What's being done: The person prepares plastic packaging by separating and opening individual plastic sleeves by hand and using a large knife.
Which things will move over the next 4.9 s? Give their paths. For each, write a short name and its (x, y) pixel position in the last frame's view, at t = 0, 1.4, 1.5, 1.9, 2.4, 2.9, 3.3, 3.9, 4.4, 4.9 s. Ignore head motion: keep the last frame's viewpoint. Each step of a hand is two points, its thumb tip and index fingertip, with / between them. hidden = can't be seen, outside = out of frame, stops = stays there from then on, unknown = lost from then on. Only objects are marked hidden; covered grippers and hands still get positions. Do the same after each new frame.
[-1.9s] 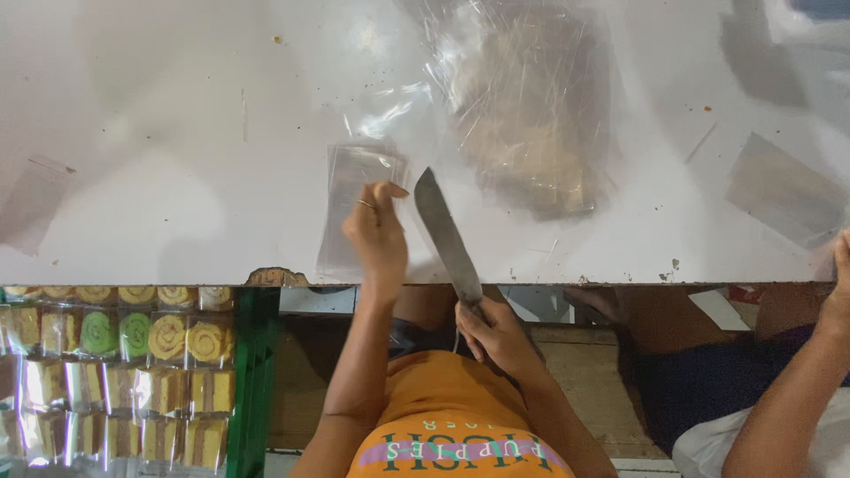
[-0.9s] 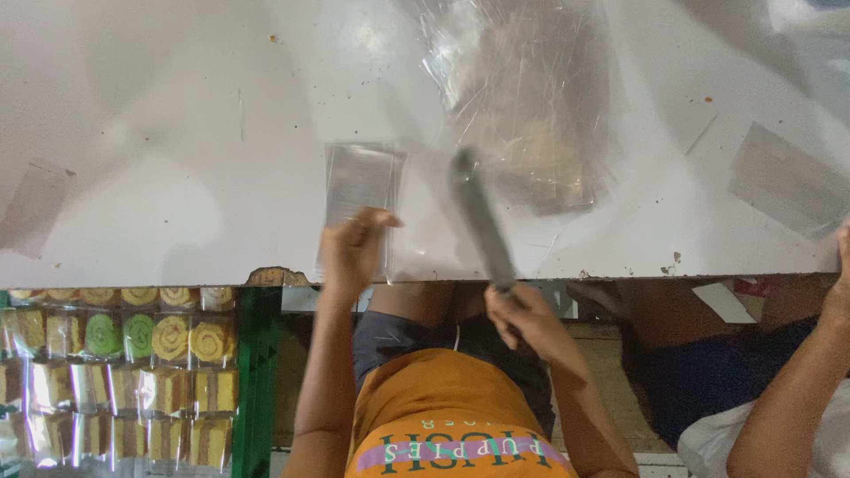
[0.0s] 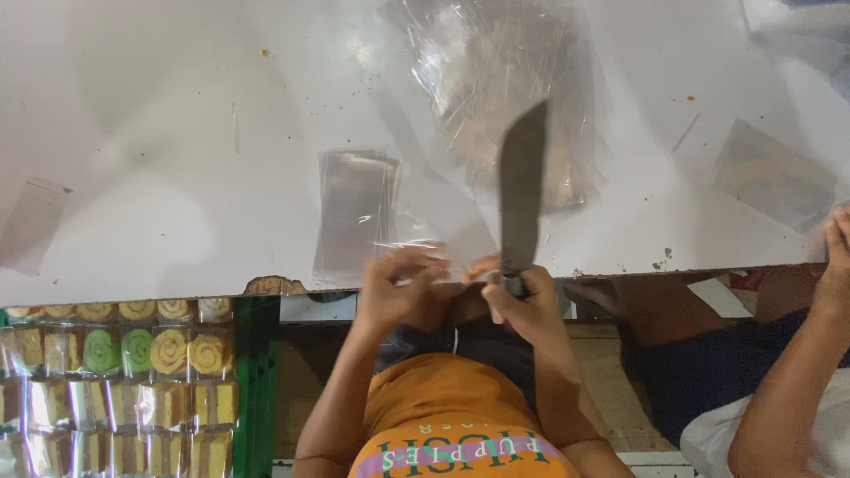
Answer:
large knife: (519, 212) (453, 238) (451, 241) (513, 227) (468, 297) (464, 258) (478, 249) (476, 276) (511, 290) (605, 218)
clear plastic sleeve: (432, 263) (422, 217) (419, 216) (385, 234) (394, 247) (447, 258) (451, 254) (437, 295) (418, 290) (350, 337)
left hand: (444, 270)/(445, 261) (427, 227)/(434, 239) (424, 223)/(428, 235) (365, 208)/(379, 234) (396, 208)/(390, 235) (442, 245)/(445, 264) (460, 265)/(452, 279) (434, 278)/(435, 280) (407, 297)/(403, 305) (394, 306)/(402, 311)
right hand: (477, 289)/(472, 273) (467, 293)/(461, 322) (467, 296)/(462, 329) (516, 282)/(503, 310) (494, 329)/(486, 354) (489, 301)/(481, 330) (500, 291)/(492, 325) (506, 309)/(509, 346) (545, 315)/(563, 342) (610, 259)/(600, 297)

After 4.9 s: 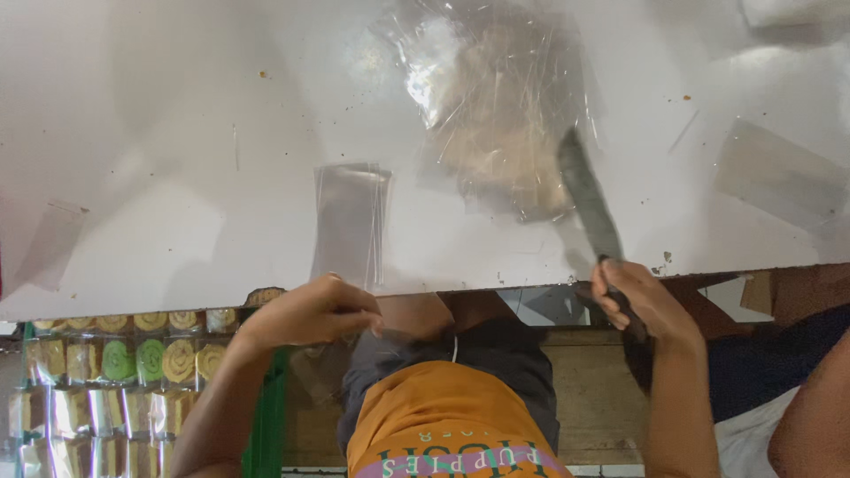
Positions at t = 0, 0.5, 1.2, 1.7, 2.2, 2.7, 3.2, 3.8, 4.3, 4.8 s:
large knife: (596, 223) (606, 212) (615, 219) (618, 221) (587, 238) (618, 224) (630, 209) (641, 210) stops
clear plastic sleeve: (339, 345) (464, 87) hidden hidden hidden hidden hidden hidden hidden hidden
clear plastic sleeve: hidden hidden hidden (342, 221) (310, 249) (513, 358) (548, 356) (570, 354) (559, 351) (564, 338)
left hand: (381, 315)/(390, 319) (473, 101)/(480, 114) (427, 143)/(418, 96) (352, 237)/(341, 228) (299, 231)/(284, 221) (501, 339)/(511, 349) (542, 346)/(542, 328) (577, 343)/(561, 337) (568, 354)/(564, 333) (571, 354)/(564, 340)
right hand: (602, 264)/(594, 303) (599, 254)/(576, 275) (604, 259)/(580, 278) (601, 261)/(578, 279) (579, 280)/(561, 294) (561, 272)/(553, 282) (594, 255)/(584, 262) stops

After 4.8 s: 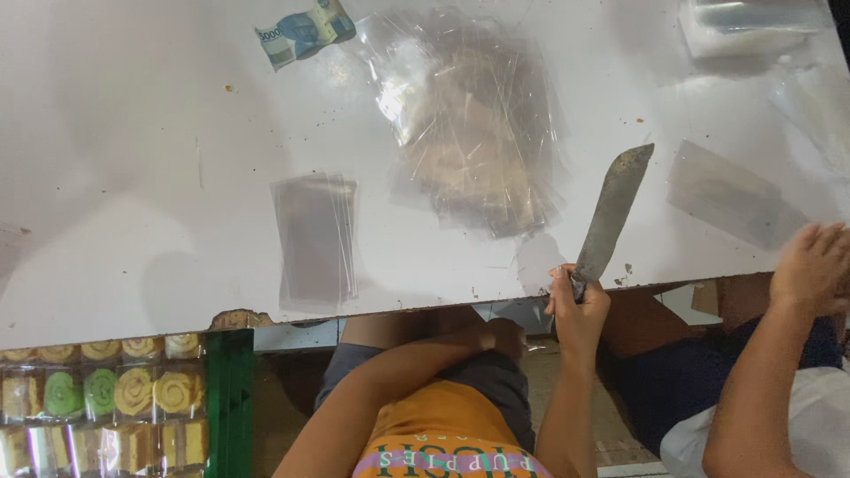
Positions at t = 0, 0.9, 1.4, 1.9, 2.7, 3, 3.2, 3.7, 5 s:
large knife: (607, 228) (614, 230) (609, 229) (618, 228) (640, 247) (493, 287) (472, 308) (452, 314) (428, 280)
clear plastic sleeve: (534, 348) hidden hidden hidden (420, 251) (352, 189) (341, 218) (336, 206) (411, 307)
left hand: (541, 364)/(534, 349) (526, 339)/(523, 343) (531, 354)/(524, 343) (527, 352)/(521, 340) (457, 305)/(454, 312) (380, 216)/(363, 211) (354, 201)/(353, 217) (362, 215)/(348, 219) (421, 295)/(418, 281)
right hand: (562, 270)/(551, 277) (566, 271)/(554, 278) (563, 271)/(552, 279) (565, 269)/(554, 277) (567, 288)/(556, 304) (483, 337)/(476, 350) (467, 356)/(465, 369) (458, 360)/(459, 371) (432, 330)/(440, 367)

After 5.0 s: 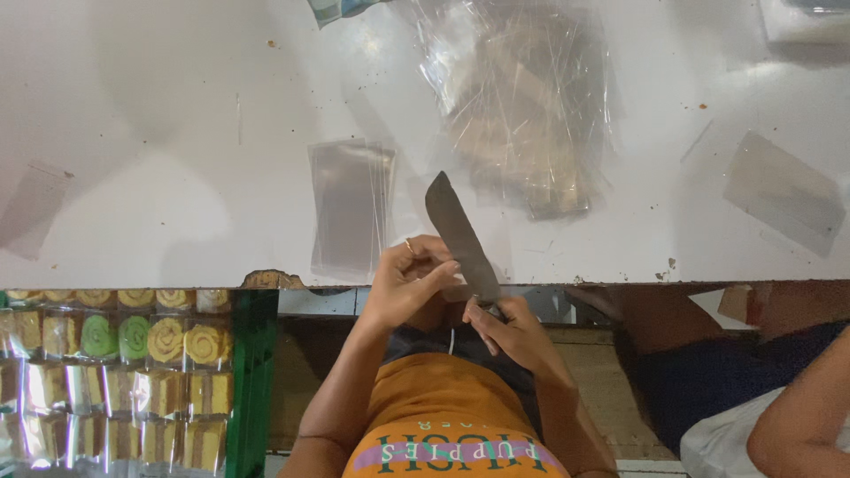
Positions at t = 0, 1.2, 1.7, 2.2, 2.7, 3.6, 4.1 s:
large knife: (467, 251) (551, 222) (507, 211) (463, 284) (446, 282) (464, 251) (561, 255)
clear plastic sleeve: (449, 276) (443, 269) (464, 270) (368, 185) (340, 162) (440, 220) (279, 222)
left hand: (461, 265)/(458, 250) (382, 254)/(405, 234) (483, 296)/(482, 254) (368, 171)/(369, 180) (368, 170)/(374, 178) (436, 227)/(441, 243) (262, 226)/(283, 223)
right hand: (468, 302)/(472, 339) (516, 288)/(500, 299) (472, 270)/(467, 303) (474, 325)/(467, 341) (464, 323)/(460, 337) (473, 301)/(471, 334) (554, 294)/(558, 333)

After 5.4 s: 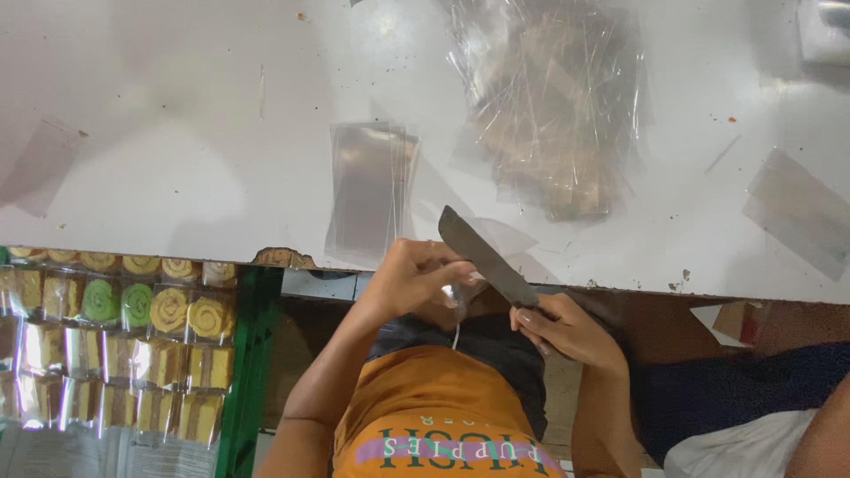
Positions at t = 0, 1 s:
clear plastic sleeve: (462, 276) (460, 312)
left hand: (470, 274)/(467, 269) (471, 308)/(469, 305)
right hand: (523, 312)/(499, 300) (514, 318)/(511, 347)

